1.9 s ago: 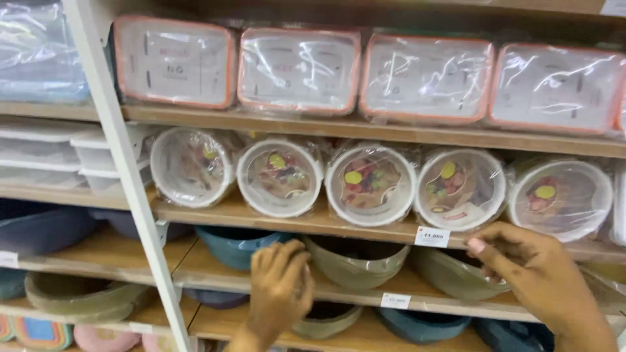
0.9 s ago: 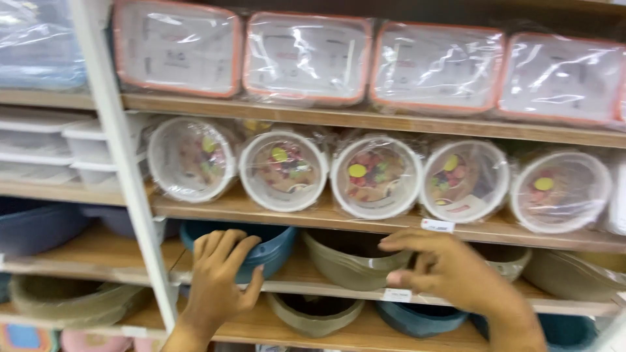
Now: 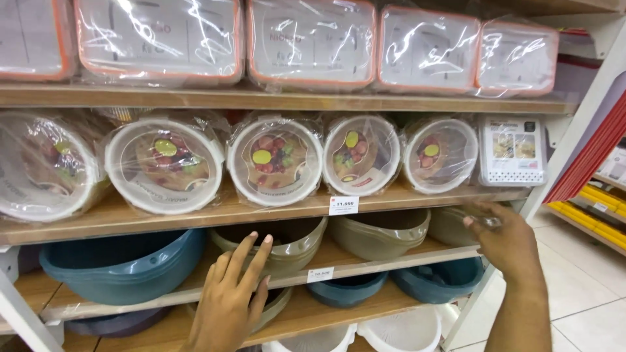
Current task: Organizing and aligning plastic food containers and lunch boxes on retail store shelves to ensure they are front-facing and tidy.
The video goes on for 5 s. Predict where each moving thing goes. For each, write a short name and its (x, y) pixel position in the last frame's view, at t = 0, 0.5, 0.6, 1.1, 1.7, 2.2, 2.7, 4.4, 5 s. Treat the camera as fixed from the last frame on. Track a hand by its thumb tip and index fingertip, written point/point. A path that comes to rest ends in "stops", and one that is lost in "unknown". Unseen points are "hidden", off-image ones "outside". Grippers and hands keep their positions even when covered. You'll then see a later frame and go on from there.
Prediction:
left hand: (266, 276)/(269, 240) (331, 347)/(345, 324) (339, 334)/(356, 300) (331, 312)/(354, 291) (333, 336)/(351, 312) outside/(196, 321) (138, 326)/(145, 308) outside outside
right hand: (466, 220)/(476, 203) (555, 226)/(552, 235) (535, 271)/(546, 274) (453, 282)/(460, 287) (446, 276)/(473, 273) (406, 266)/(419, 271) (381, 273)/(385, 282) outside unknown

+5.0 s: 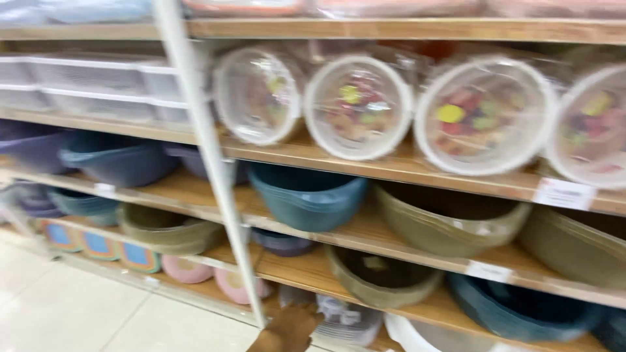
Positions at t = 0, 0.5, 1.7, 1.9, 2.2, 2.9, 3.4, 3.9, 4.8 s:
large purple plastic basin: (196, 162) (196, 162) (206, 164) (208, 164) (218, 168) stops
left hand: (308, 340)/(320, 321) (201, 241)/(193, 248) (56, 134)/(74, 154) (53, 132)/(61, 147) (1, 147)/(11, 160) outside outside (28, 204)/(24, 211) (19, 204)/(13, 214)

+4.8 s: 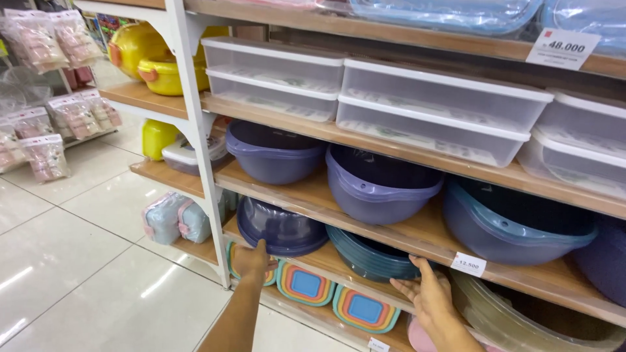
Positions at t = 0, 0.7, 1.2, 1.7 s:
left hand: (262, 241)/(264, 256) (264, 241)/(254, 250) (259, 241)/(264, 252) (316, 232)/(324, 250)
right hand: (411, 257)/(411, 259) (411, 256)/(418, 263) (409, 257)/(416, 266) (520, 343)/(496, 337)

